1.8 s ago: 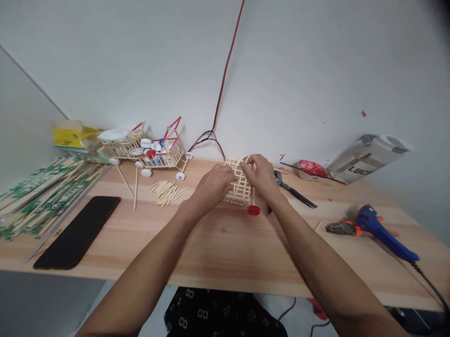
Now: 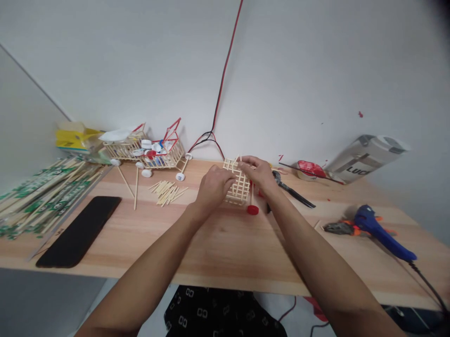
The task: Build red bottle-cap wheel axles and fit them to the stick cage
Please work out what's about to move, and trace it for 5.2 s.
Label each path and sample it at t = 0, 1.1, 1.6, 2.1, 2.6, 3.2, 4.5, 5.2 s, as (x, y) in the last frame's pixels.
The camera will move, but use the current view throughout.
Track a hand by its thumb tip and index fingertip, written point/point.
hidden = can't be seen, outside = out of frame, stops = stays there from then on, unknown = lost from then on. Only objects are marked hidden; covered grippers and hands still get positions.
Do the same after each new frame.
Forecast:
left hand: (235, 180)/(236, 181) (231, 181)/(234, 183) (230, 182)/(234, 184) (228, 183)/(232, 185) (229, 184)/(232, 186) (234, 188)/(235, 188) (237, 195)/(233, 195) (237, 197)/(232, 196)

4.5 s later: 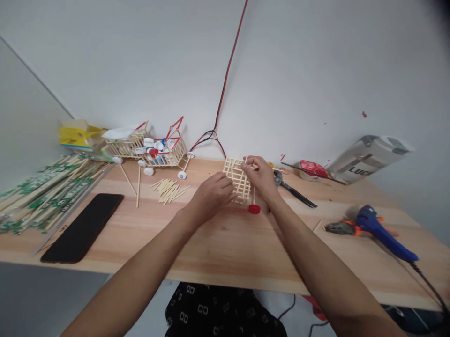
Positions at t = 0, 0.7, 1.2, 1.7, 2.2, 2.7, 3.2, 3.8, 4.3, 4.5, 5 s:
right hand: (245, 164)/(245, 167) (240, 162)/(239, 161) (238, 161)/(237, 162) (239, 162)/(238, 162) (239, 163)/(238, 162) (240, 163)/(238, 163) (240, 163)/(238, 163) (240, 162)/(238, 162) (239, 163)/(238, 164) (240, 162)/(239, 162) (261, 186)/(255, 181)

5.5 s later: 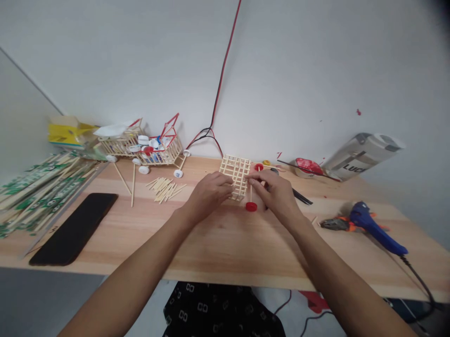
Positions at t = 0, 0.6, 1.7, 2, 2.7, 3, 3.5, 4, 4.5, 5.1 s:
stick axle with red bottle-cap wheels: (251, 192) (251, 192) (251, 192) (251, 192) (251, 192) (251, 192) (251, 192) (251, 196) (245, 205) (239, 207)
bent wooden stick: (241, 179) (241, 174) (257, 173) (269, 200) (275, 255) (274, 244) (264, 204) (266, 228) (273, 259) (248, 255)
bent wooden stick: hidden hidden (256, 171) (269, 197) (279, 254) (277, 243) (267, 203) (269, 227) (276, 255) (254, 253)
left hand: (234, 193)/(234, 193) (233, 193)/(234, 194) (242, 189)/(241, 189) (256, 212)/(256, 216) (255, 239)/(248, 242) (251, 223)/(243, 230) (246, 214)/(254, 207) (253, 213)/(252, 217) (236, 221)/(241, 215) (231, 220)/(233, 216)
right hand: (252, 181)/(246, 179) (246, 165)/(246, 158) (275, 152)/(275, 160) (288, 187)/(284, 192) (257, 240)/(261, 250) (262, 229)/(265, 238) (257, 193)/(258, 200) (257, 209)/(256, 216) (258, 234)/(263, 246) (240, 233)/(242, 242)

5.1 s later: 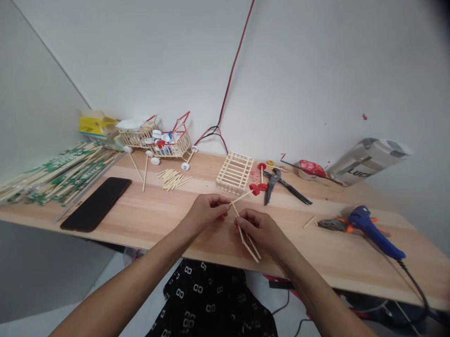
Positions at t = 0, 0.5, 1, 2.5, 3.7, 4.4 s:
bent wooden stick: (243, 240) (240, 239) (238, 229) (247, 242) (238, 238) (235, 236)
bent wooden stick: (248, 238) (247, 237) (249, 212) (244, 211) hidden hidden
right hand: (236, 219)/(238, 228) (234, 220)/(235, 228) (250, 218)/(252, 225) (241, 223)/(244, 233) (235, 218)/(237, 229) (233, 218)/(235, 228)

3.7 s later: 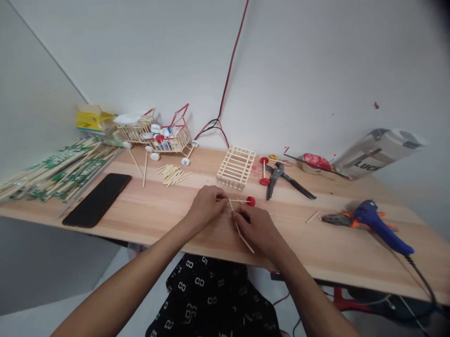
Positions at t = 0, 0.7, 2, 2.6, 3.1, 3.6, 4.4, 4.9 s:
blue hot glue gun: (374, 222) (374, 222) (374, 222) (374, 222) (374, 222) (375, 217) (317, 209) (275, 203)
stick axle with red bottle-cap wheels: (236, 200) (235, 199) (234, 196) (233, 194) (224, 191) stops
bent wooden stick: (239, 233) (237, 232) (236, 231) (237, 231) (240, 235) (231, 232) (230, 234) (218, 230)
bent wooden stick: hidden hidden hidden hidden (244, 204) (254, 219) stops
left hand: (223, 201)/(227, 204) (223, 202)/(226, 203) (219, 202)/(226, 197) (223, 200)/(228, 201) (234, 208)/(235, 208) (235, 208)/(234, 213) (235, 211)/(234, 212) (225, 208)/(226, 209)
right hand: (236, 213)/(238, 224) (234, 213)/(236, 223) (233, 213)/(237, 224) (234, 211)/(235, 221) (234, 214)/(233, 221) (365, 221)/(373, 215) unknown

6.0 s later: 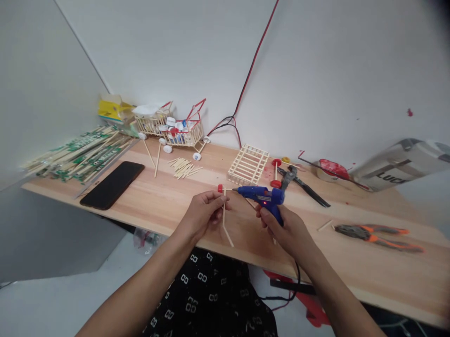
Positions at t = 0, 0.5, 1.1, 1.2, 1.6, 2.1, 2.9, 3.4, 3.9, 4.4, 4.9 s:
bent wooden stick: (224, 220) (213, 209) (213, 211) (213, 211) (212, 212) (212, 212) (214, 226) (220, 232) stops
left hand: (230, 197)/(229, 200) (220, 189)/(218, 195) (219, 191)/(219, 196) (219, 191)/(220, 194) (219, 192)/(220, 194) (219, 192)/(219, 195) (222, 198)/(227, 196) (226, 200)/(231, 190) stops

